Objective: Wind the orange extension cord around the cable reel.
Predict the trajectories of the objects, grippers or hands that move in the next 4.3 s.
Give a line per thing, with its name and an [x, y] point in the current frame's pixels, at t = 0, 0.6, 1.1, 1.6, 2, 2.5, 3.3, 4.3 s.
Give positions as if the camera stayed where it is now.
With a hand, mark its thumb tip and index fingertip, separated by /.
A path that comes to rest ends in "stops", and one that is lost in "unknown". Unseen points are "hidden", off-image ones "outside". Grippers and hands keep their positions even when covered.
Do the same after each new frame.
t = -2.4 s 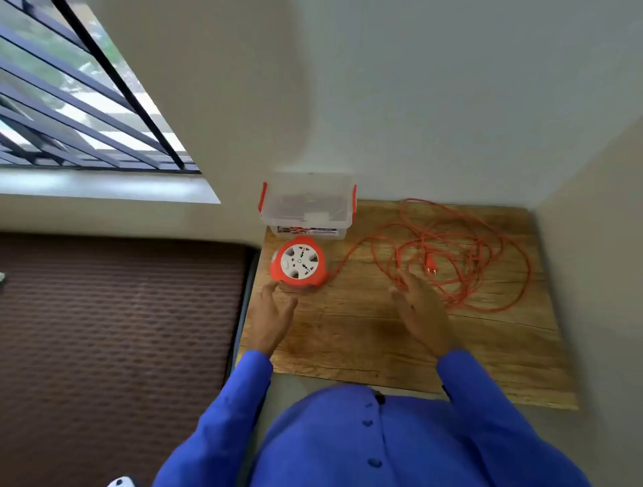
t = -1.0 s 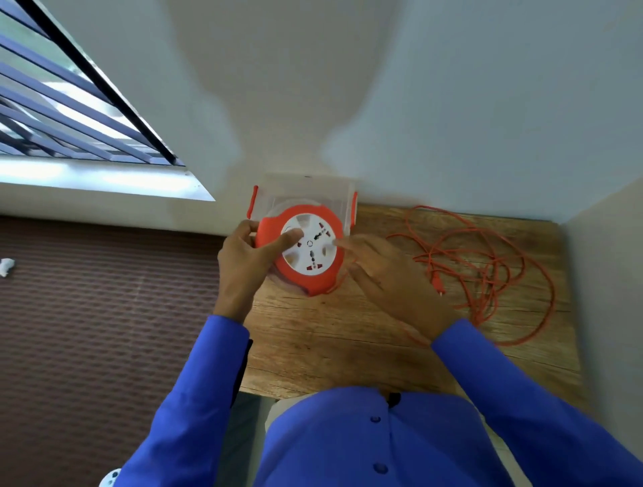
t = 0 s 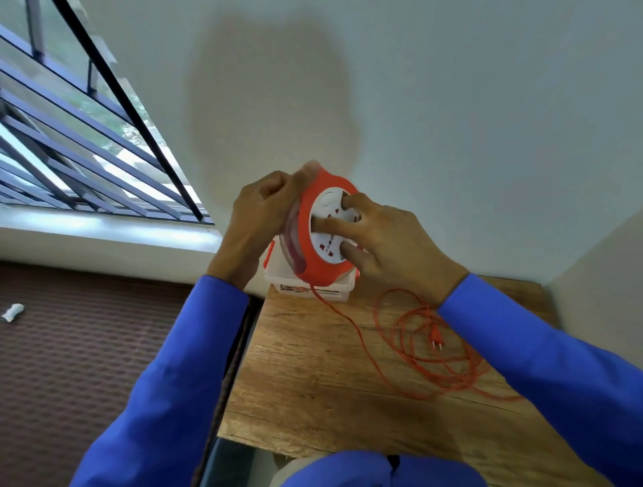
orange and white cable reel: [321, 227] [318, 219] [326, 219] [324, 229] [324, 230] [331, 218] stops
right hand: [344, 246]/[316, 221] [339, 233]/[305, 190] [344, 169]/[355, 230] [348, 249]/[331, 212] [343, 245]/[325, 200] [339, 175]/[354, 220] [355, 246]/[334, 203] [357, 199]/[349, 249]

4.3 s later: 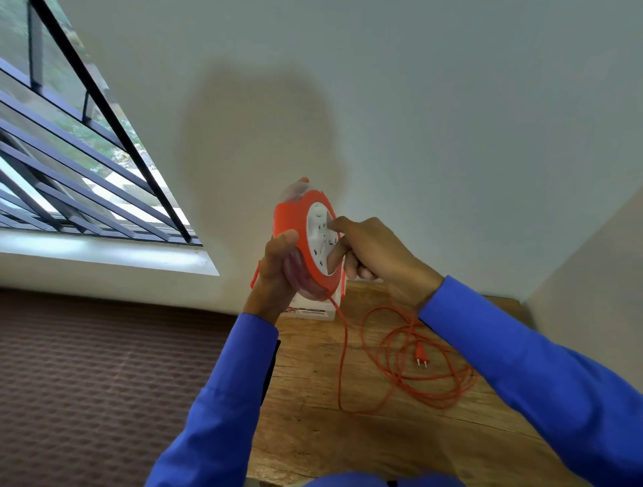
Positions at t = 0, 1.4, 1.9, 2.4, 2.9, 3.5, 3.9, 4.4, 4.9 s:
orange and white cable reel: [309, 242] [301, 248] [314, 263] [318, 258] [306, 244] [316, 273] [321, 263] [307, 249] [303, 262]
left hand: [309, 224]/[328, 202] [290, 223]/[308, 201] [296, 222]/[337, 214] [308, 222]/[339, 210] [292, 216]/[321, 201] [303, 233]/[347, 229] [302, 223]/[345, 216] [291, 219]/[317, 202] [286, 226]/[322, 213]
right hand: [335, 222]/[329, 268] [324, 253]/[321, 269] [347, 257]/[329, 272] [320, 261]/[325, 225] [330, 223]/[329, 265] [337, 287]/[337, 282] [327, 278]/[315, 235] [327, 213]/[333, 266] [324, 271]/[302, 259]

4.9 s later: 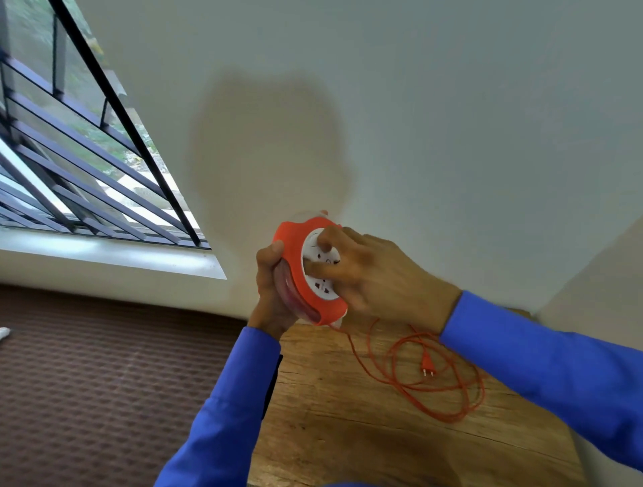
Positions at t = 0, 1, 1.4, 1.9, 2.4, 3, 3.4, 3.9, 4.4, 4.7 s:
orange and white cable reel: [312, 269] [322, 259] [310, 269] [325, 275] [318, 257] [318, 285] [325, 279] [309, 264] [319, 284] [325, 280]
orange extension cord with plug: [427, 371] [426, 370] [426, 374] [427, 373] [427, 377] [408, 388] [410, 390] [418, 391] [412, 394] [402, 391]
left hand: [297, 234]/[332, 221] [318, 234]/[336, 214] [296, 234]/[326, 222] [314, 240]/[348, 227] [312, 234]/[332, 211] [306, 252]/[337, 244] [322, 248]/[341, 233] [303, 240]/[321, 225] [307, 248]/[339, 239] [317, 247]/[348, 236]
right hand: [333, 279]/[311, 267] [346, 240]/[335, 282] [349, 291]/[321, 286] [330, 288]/[322, 244] [342, 240]/[327, 271] [348, 285]/[315, 263] [324, 277]/[328, 244] [343, 265]/[326, 290] [347, 295]/[319, 287] [332, 291]/[322, 248]

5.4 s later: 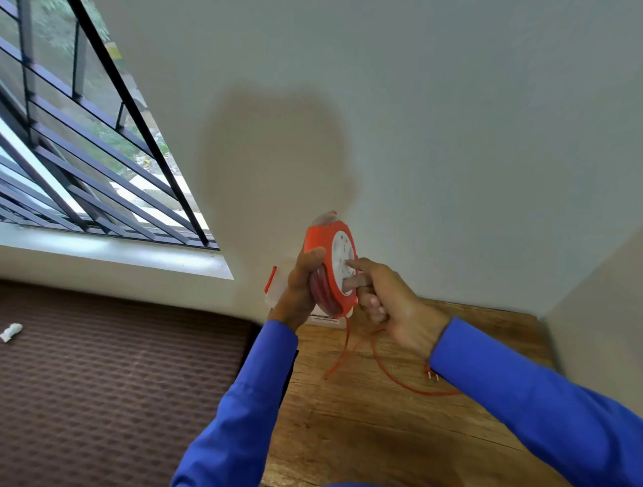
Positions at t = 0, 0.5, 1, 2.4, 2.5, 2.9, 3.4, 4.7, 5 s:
orange extension cord with plug: [392, 372] [408, 363] [418, 359] [370, 356] [369, 355] [379, 335] [374, 337] [372, 356] [373, 363]
left hand: [339, 244]/[343, 230] [322, 242]/[353, 235] [338, 234]/[361, 222] [343, 237]/[360, 227] [344, 237]/[353, 224] [338, 236]/[346, 220] [324, 236]/[350, 234] [331, 239]/[346, 226] [315, 232]/[349, 230]
right hand: [350, 261]/[343, 289] [358, 286]/[330, 273] [336, 254]/[343, 240] [339, 267]/[346, 233] [337, 255]/[347, 235] [355, 238]/[348, 277] [366, 292]/[344, 287] [355, 250]/[347, 282] [354, 289]/[344, 263]

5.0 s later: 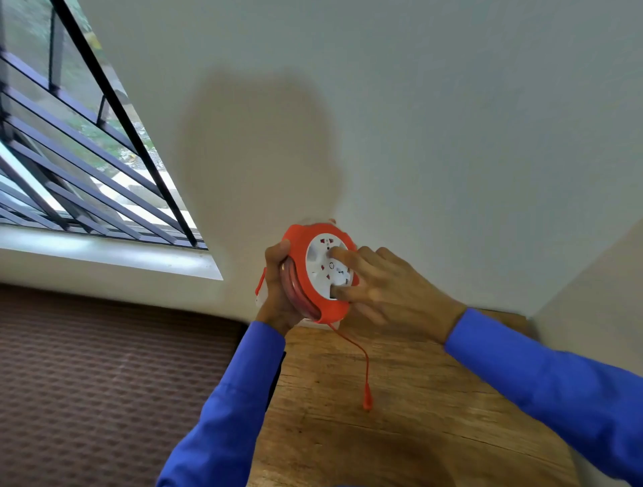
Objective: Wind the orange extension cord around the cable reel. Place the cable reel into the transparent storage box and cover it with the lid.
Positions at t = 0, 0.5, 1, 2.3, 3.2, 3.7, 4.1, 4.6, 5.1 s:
orange and white cable reel: [318, 272] [334, 287] [337, 263] [375, 345] [361, 332] stops
orange extension cord with plug: [367, 370] [357, 382] [355, 331] [385, 308] [365, 287] stops
left hand: [308, 236]/[342, 232] [318, 247]/[363, 257] [344, 242]/[357, 235] [269, 293]/[259, 289] [256, 278]/[256, 295] [260, 279]/[266, 293] [262, 278]/[268, 300] [263, 279]/[270, 295] [269, 276]/[267, 273]
right hand: [347, 293]/[337, 266] [349, 284]/[325, 280] [345, 230]/[361, 264] [366, 356]/[368, 333] [356, 293]/[346, 299] [350, 286]/[342, 293] [348, 283]/[343, 293] [349, 282]/[339, 289] [340, 289]/[346, 296]

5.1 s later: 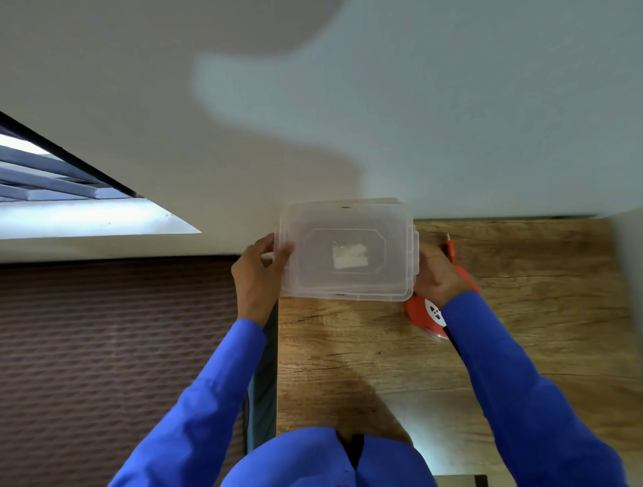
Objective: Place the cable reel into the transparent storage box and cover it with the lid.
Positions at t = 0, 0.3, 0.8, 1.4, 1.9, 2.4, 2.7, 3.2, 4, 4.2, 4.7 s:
orange and white cable reel: [440, 304] [440, 304] [446, 306] [438, 357] [421, 326] [340, 259] [331, 260] [339, 253] [345, 253] stops
orange extension cord with plug: [450, 249] [450, 249] [453, 257] [493, 316] [534, 307] [398, 249] [386, 245] [389, 232] hidden hidden hidden
transparent plastic lid: [347, 251] [334, 253] [290, 262] [216, 290] [221, 290] [226, 271] [255, 274] [270, 264] [357, 253] [363, 252] [358, 250]
left hand: [287, 244]/[279, 235] [270, 241]/[275, 251] [231, 287]/[240, 282] [211, 330]/[223, 330] [211, 324]/[224, 327] [207, 307]/[225, 306] [232, 305]/[250, 303] [244, 292]/[257, 286] [288, 248]/[287, 244] [301, 242]/[293, 236] [298, 241]/[288, 237]
right hand: [395, 241]/[403, 247] [406, 238]/[392, 242] [425, 315]/[469, 279] [442, 342]/[453, 333] [443, 315]/[447, 299] [353, 266]/[364, 262] [347, 268]/[355, 254] [350, 258]/[367, 241] [431, 242]/[419, 248] [430, 249]/[428, 246] [422, 244]/[420, 248]

